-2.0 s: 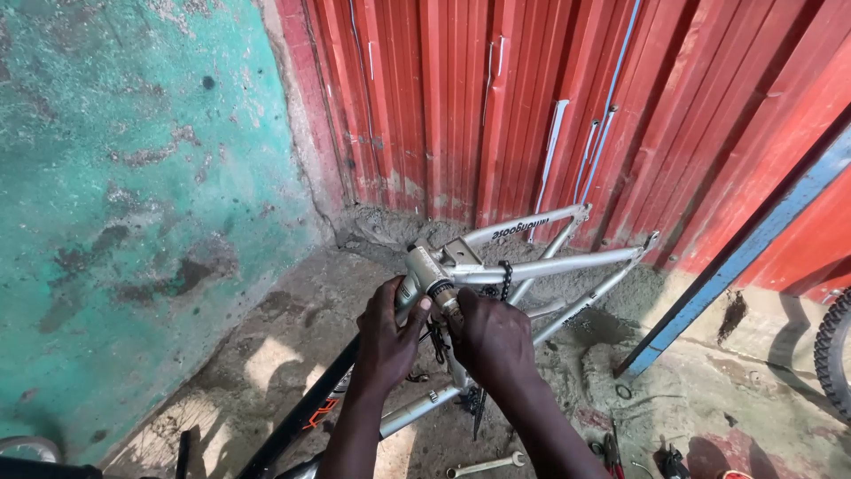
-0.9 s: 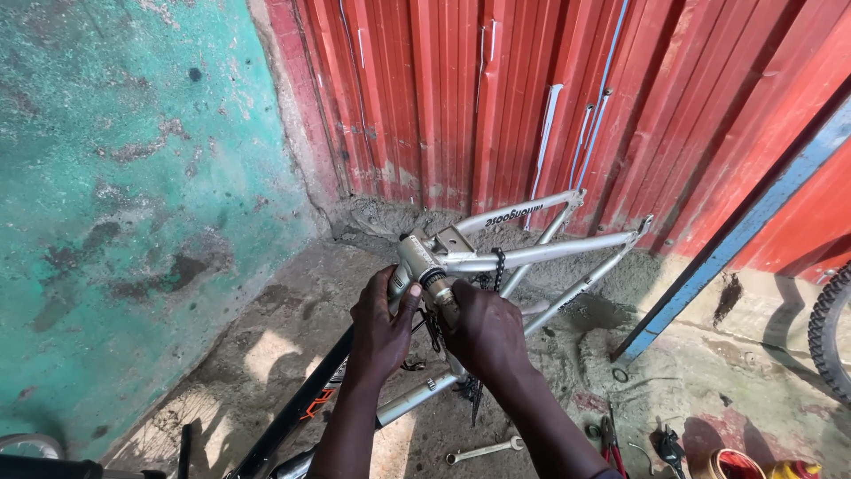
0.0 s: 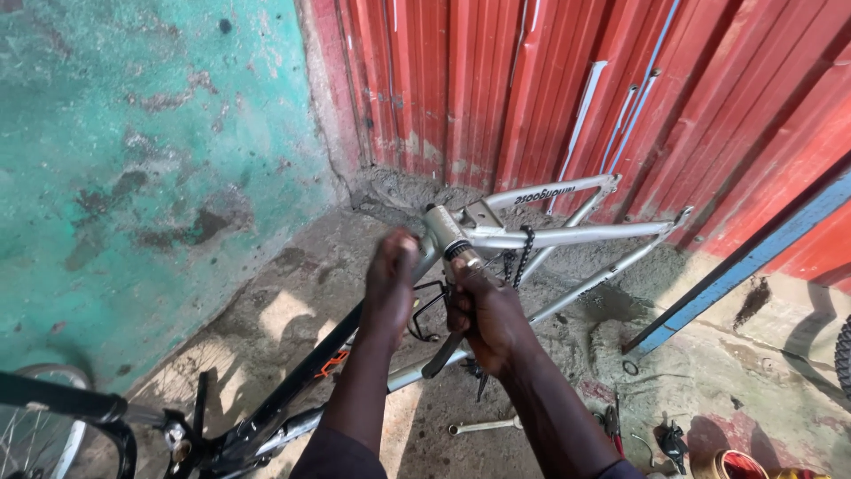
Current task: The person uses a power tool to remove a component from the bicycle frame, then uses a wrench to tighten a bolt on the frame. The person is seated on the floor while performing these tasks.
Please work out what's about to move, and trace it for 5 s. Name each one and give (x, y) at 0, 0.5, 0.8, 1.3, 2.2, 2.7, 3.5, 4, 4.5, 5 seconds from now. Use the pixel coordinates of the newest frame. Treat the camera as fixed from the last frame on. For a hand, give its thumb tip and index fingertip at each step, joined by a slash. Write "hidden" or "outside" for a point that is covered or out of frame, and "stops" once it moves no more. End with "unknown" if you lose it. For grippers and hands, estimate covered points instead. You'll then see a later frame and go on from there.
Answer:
silver and black bicycle frame: (412, 270) (392, 279) (392, 279) (390, 282) (394, 281) stops
splined bottom bracket wrench: (469, 274) (481, 283) (551, 244) (495, 269) (474, 268) stops
left hand: (409, 241)/(410, 233) (360, 222)/(362, 209) (427, 237)/(421, 223) (454, 260)/(426, 234) (450, 261)/(429, 235) stops
right hand: (458, 261)/(463, 291) (456, 264)/(467, 302) (537, 229)/(545, 272) (482, 265)/(496, 299) (463, 263)/(474, 292) (459, 265)/(477, 280) (459, 265)/(476, 290) (457, 293)/(471, 286) (454, 276)/(471, 294) (454, 273)/(464, 290)

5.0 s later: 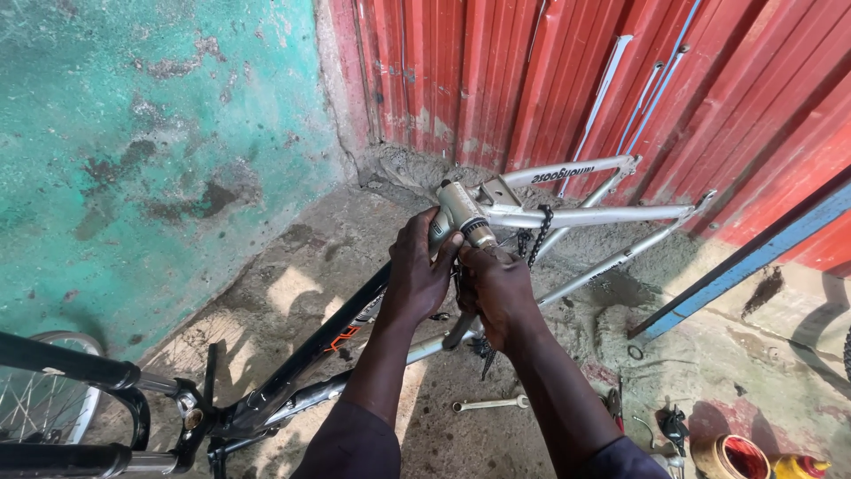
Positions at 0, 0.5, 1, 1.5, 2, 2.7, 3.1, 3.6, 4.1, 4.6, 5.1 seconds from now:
splined bottom bracket wrench: (484, 249) (488, 261) (574, 248) (540, 252) (527, 258) (498, 266) (486, 248) (492, 245) (493, 252) stops
left hand: (459, 240)/(440, 214) (455, 239)/(434, 213) (472, 231)/(485, 250) (473, 232)/(487, 244) (472, 235)/(481, 245) (463, 233)/(467, 254) (459, 228)/(441, 215) (467, 232)/(445, 216) (467, 235)/(444, 218) (469, 233)/(447, 217) (458, 226)/(442, 203)
right hand: (461, 251)/(472, 270) (462, 264)/(463, 281) (548, 246)/(548, 265) (514, 250)/(519, 281) (497, 254)/(503, 287) (471, 269)/(497, 275) (466, 248)/(478, 267) (465, 253)/(476, 269) (464, 264)/(480, 264) (493, 263)/(510, 269) (480, 252)/(489, 273)

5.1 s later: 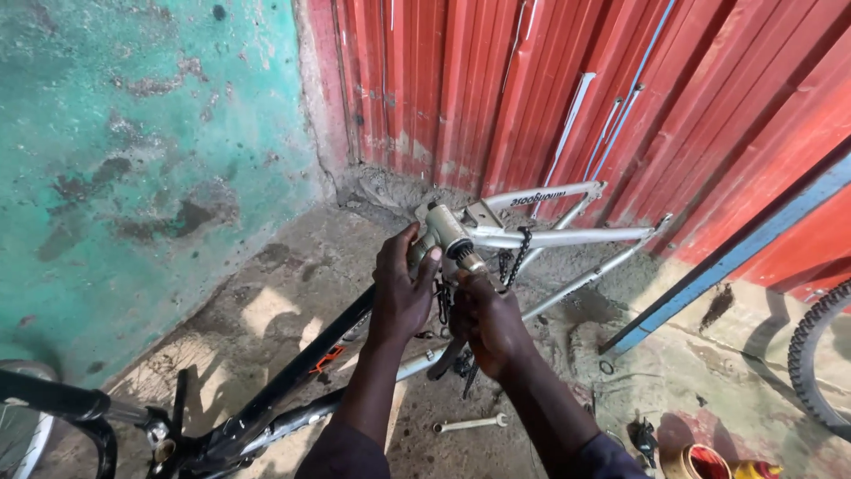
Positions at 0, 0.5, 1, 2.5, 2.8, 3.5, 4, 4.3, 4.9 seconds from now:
splined bottom bracket wrench: (473, 274) (466, 276) (465, 272) (483, 299) (463, 275) (461, 269) stops
left hand: (436, 250)/(420, 228) (430, 254)/(428, 286) (438, 275)/(436, 320) (422, 269)/(399, 260) (420, 260)/(399, 257) (412, 263)/(398, 257) (404, 266)/(402, 253) (404, 268)/(402, 249) (404, 272)/(394, 256)
right hand: (456, 275)/(465, 295) (460, 268)/(462, 295) (465, 256)/(469, 282) (499, 286)/(472, 289) (473, 267)/(481, 300) (462, 254)/(473, 290) (463, 251)/(467, 290) (461, 245)/(467, 286) (458, 257)/(473, 295)

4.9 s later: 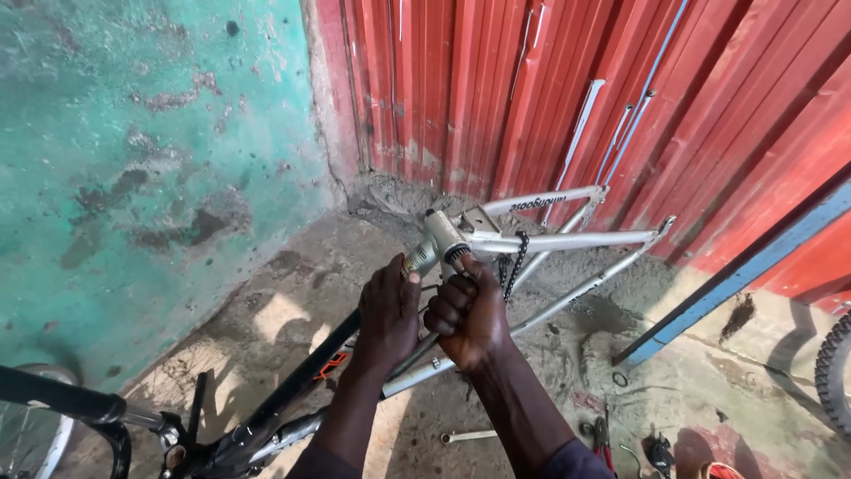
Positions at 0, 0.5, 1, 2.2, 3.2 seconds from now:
splined bottom bracket wrench: (464, 269) (464, 270) (467, 269) (466, 267) (478, 290)
left hand: (414, 274)/(405, 259) (418, 275)/(402, 262) (412, 281)/(402, 267) (408, 295)/(406, 266) (377, 272)/(363, 275)
right hand: (466, 258)/(481, 295) (466, 256)/(481, 293) (471, 255)/(482, 295) (468, 252)/(473, 287) (468, 251)/(483, 277)

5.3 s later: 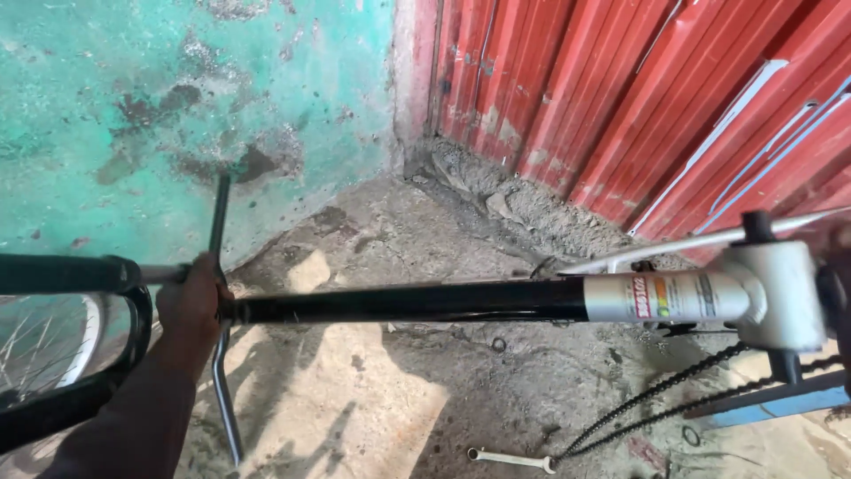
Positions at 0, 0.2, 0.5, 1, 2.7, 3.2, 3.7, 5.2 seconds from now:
silver and black bicycle frame: (585, 298) (602, 347) (567, 418) (539, 421) (538, 462) (528, 455) outside (517, 474)
splined bottom bracket wrench: hidden hidden (756, 468) (687, 459) hidden hidden outside outside
left hand: (202, 253)/(211, 275) (208, 223)/(222, 243) (235, 238)/(250, 261) (244, 261)/(259, 271) (302, 287)/(276, 304) (285, 312)/(269, 332) (256, 400)/(211, 417) outside

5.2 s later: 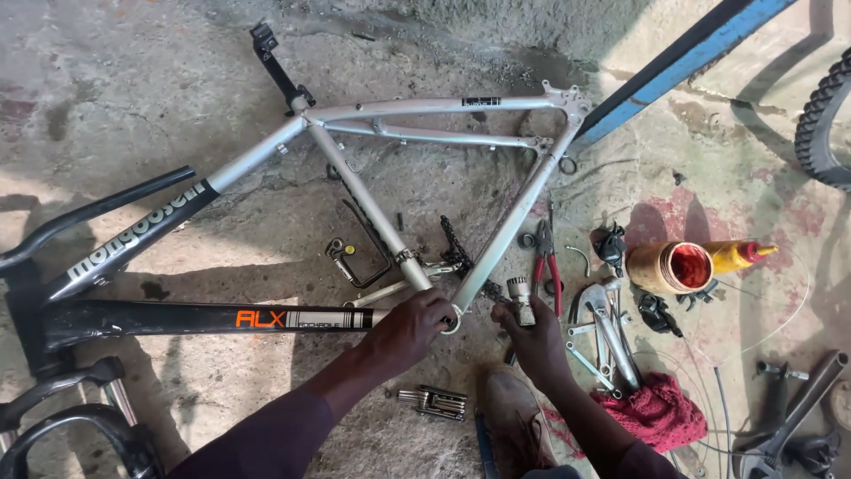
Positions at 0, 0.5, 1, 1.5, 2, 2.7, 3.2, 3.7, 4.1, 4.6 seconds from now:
silver and black bicycle frame: (372, 319) (370, 321) (348, 324) (346, 324) (347, 324) (366, 327) stops
splined bottom bracket wrench: (523, 303) (513, 307) (467, 332) (466, 329) (462, 324) (452, 334) (476, 362) (544, 303) (538, 309) (523, 284)
left hand: (448, 324)/(449, 321) (448, 325)/(446, 318) (415, 345)/(414, 318) (412, 346)/(410, 317) (413, 346)/(411, 316) (411, 376)/(423, 367) (484, 430)/(487, 422) (447, 354)/(442, 323) (451, 342)/(446, 332) (445, 340)/(444, 320)
right hand: (492, 306)/(502, 314) (489, 313)/(504, 318) (471, 348)/(484, 342) (458, 340)/(466, 328) (460, 335)/(464, 317) (436, 347)/(449, 326) (440, 338)/(449, 323) (470, 323)/(465, 307) (468, 346)/(467, 319) (445, 352)/(453, 327)

